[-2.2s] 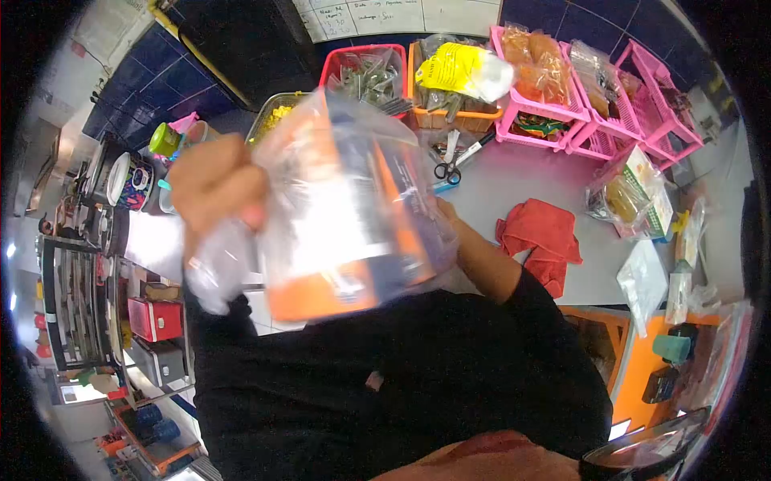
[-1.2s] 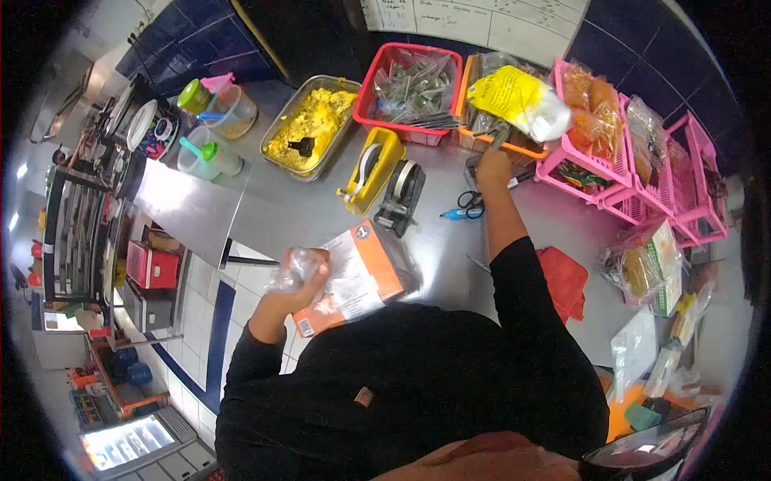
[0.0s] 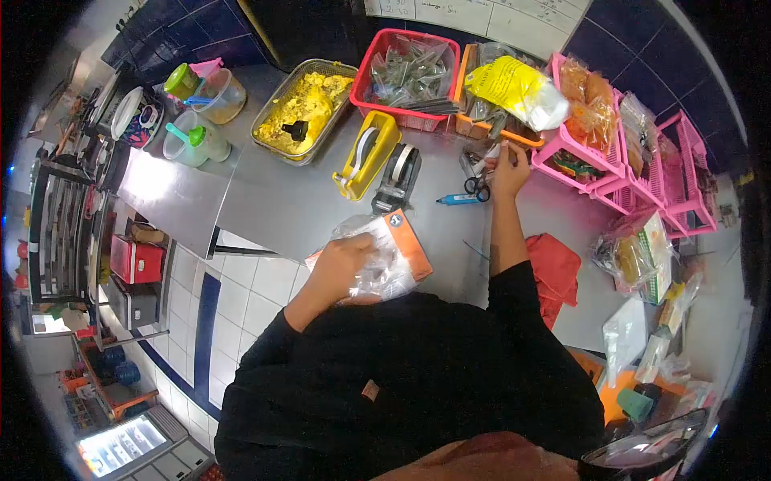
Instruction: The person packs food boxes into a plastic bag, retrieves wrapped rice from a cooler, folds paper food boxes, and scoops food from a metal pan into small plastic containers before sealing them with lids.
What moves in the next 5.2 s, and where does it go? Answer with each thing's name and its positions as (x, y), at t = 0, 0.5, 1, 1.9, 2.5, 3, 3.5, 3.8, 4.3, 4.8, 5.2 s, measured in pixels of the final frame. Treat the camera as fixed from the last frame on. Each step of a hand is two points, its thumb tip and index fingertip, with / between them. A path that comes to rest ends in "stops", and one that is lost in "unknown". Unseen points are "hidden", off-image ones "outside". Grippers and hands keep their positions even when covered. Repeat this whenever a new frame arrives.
orange and navy food boxes in clear plastic bag: (377, 259) (370, 265) (355, 269) (357, 269) (356, 273) (355, 272) (352, 271) (353, 270) (352, 272) (353, 267) (357, 277)
left hand: (376, 274)/(371, 258) (357, 281)/(359, 265) (361, 281)/(358, 267) (355, 275)/(343, 253) (347, 274)/(331, 255) (348, 275)/(332, 257) (349, 274)/(332, 257) (350, 275)/(335, 257) (347, 280)/(345, 248) (325, 279)/(318, 270) (314, 283)/(303, 277)
right hand: (504, 143)/(504, 143) (426, 187)/(423, 181) (379, 264)/(370, 260) (371, 280)/(363, 276) (367, 275)/(370, 267) (367, 273)/(368, 267) (365, 275)/(369, 267) (364, 275)/(367, 267) (352, 284)/(351, 273) (373, 274)/(366, 264) (360, 269)/(353, 233)

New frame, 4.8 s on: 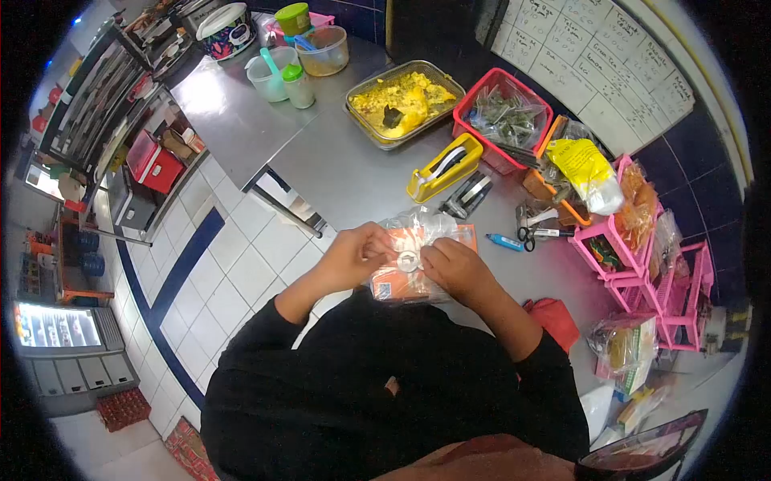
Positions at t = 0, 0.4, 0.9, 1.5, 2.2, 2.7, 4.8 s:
orange and navy food boxes in clear plastic bag: (419, 257) (425, 266) (467, 286) (638, 432) hidden hidden hidden
left hand: (390, 257)/(387, 246) (373, 257)/(367, 247) (377, 170)/(368, 168) (472, 174)/(456, 176) (457, 251)/(452, 246) (279, 302)/(279, 295) (74, 186)/(73, 184)
right hand: (431, 271)/(430, 260) (429, 261)/(441, 226) (463, 250)/(466, 254) (662, 460)/(657, 461) (651, 388)/(651, 393) (387, 204)/(393, 199) (117, 185)/(119, 184)

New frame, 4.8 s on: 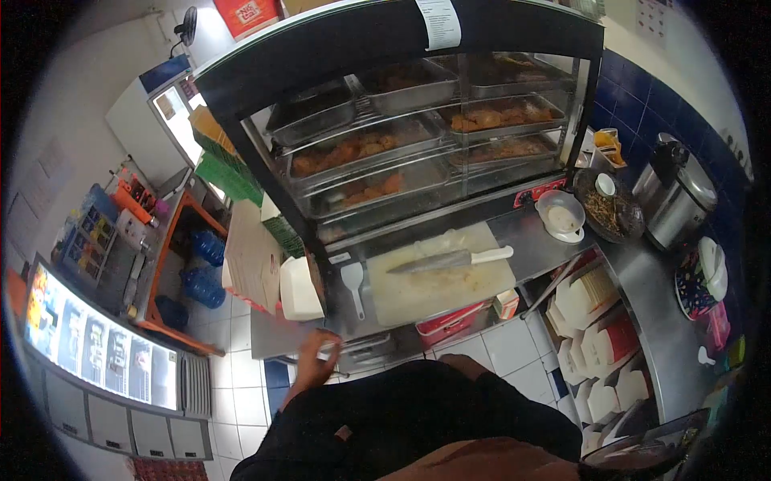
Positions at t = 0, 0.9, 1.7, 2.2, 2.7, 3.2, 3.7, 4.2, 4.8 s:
green and yellow paper food box: hidden hidden (186, 150) (170, 197) (240, 234) (660, 385) (696, 339) hidden hidden
green and yellow paper food box: hidden hidden hidden hidden hidden (558, 323) (674, 298) hidden hidden
gray cooler lid: (353, 342) (353, 342) (353, 342) (353, 342) (353, 342) (353, 342) (353, 342) (353, 342) (342, 308)
left hand: (335, 346)/(334, 342) (200, 178)/(197, 179) (207, 170)/(205, 166) (157, 230)/(177, 212) (195, 275)/(222, 269) (504, 312)/(528, 320) (630, 342)/(623, 348) (418, 456)/(415, 450) (406, 444)/(400, 456)
right hand: (439, 376)/(439, 371) (182, 169)/(180, 165) (179, 145)/(182, 140) (145, 246)/(142, 242) (196, 312)/(188, 298) (675, 433)/(681, 416) (678, 355)/(687, 349) (419, 380)/(419, 378) (375, 303)/(383, 305)

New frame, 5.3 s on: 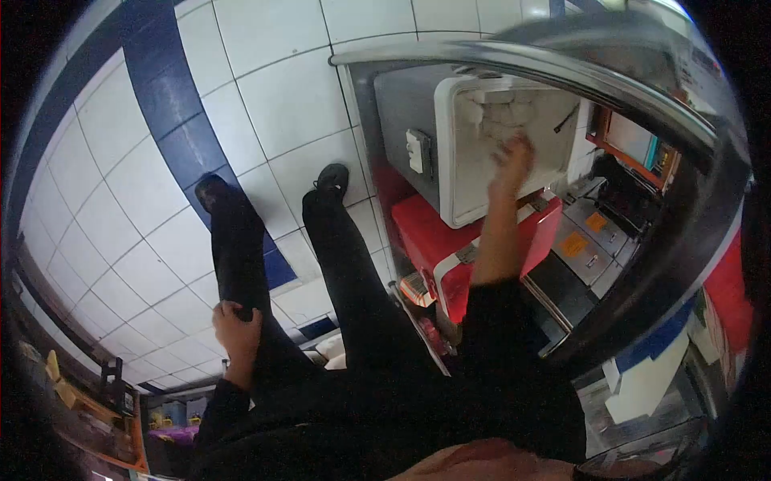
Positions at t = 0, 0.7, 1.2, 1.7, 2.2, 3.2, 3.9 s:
white paper-wrapped rice portion: hidden hidden hidden (439, 222) (370, 231) (445, 251) (448, 246)
white paper-wrapped rice portion: hidden hidden hidden (480, 213) (397, 238) hidden hidden
left hand: (258, 312)/(234, 305) (249, 302)/(234, 304) (267, 293)/(248, 290) (302, 314)/(283, 285) (381, 241)/(383, 218) (457, 261)/(458, 234) (457, 260)/(460, 235)
right hand: (518, 141)/(518, 137) (502, 99)/(504, 106) (494, 94)/(490, 94) (481, 217)/(450, 193) (493, 168)/(475, 162) (478, 143)/(481, 126) (478, 134)/(490, 112)

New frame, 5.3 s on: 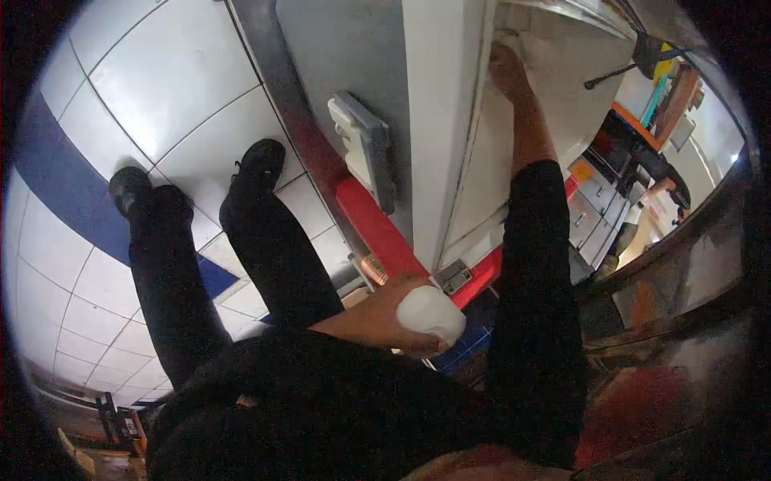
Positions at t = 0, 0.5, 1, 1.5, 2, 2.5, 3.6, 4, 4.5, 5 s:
white paper-wrapped rice portion: (429, 315) (426, 324) (330, 354) (329, 354) (280, 399) hidden outside (382, 469) hidden hidden
white paper-wrapped rice portion: hidden hidden hidden hidden hidden hidden outside (429, 453) (413, 436) (412, 440)
left hand: (448, 350)/(451, 297) (443, 359)/(447, 306) (338, 379)/(351, 333) (332, 381)/(341, 336) (285, 422)/(297, 375) unknown
right hand: (472, 61)/(482, 44) (549, 42)/(552, 45) (519, 38)/(501, 33) (452, 58)/(437, 62) (394, 275)/(357, 276) unknown

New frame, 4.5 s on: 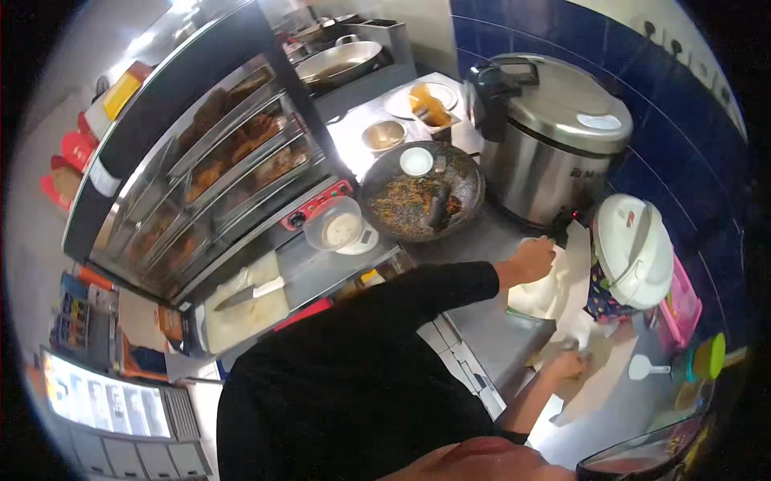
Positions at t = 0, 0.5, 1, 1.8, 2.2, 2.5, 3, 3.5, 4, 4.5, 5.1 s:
white paper-wrapped rice portion: (548, 262) (527, 282) (527, 282) hidden hidden hidden hidden hidden hidden hidden hidden
sliding glass door of food warmer: (157, 234) (157, 234) (157, 234) (160, 250) (160, 250) (158, 248) (157, 241) (156, 237) (198, 186) (212, 167) (212, 178)
left hand: (547, 270)/(547, 255) (395, 175)/(392, 167) (236, 318)/(237, 308) (135, 286)/(125, 288) (123, 273)/(116, 275) (124, 272)/(116, 277) (128, 273)/(120, 277) (133, 267)/(127, 265) (161, 239)/(151, 229) (175, 236)/(162, 224) (162, 280)/(165, 282)
right hand: (581, 347)/(582, 350) (262, 302)/(272, 296) (222, 377)/(231, 376) (225, 346)/(231, 353) (268, 331)/(272, 337) (311, 320)/(313, 325) (320, 294)/(321, 299) (316, 294)/(320, 299) (323, 289)/(326, 296) (314, 298)/(315, 305) (242, 316)/(243, 319)

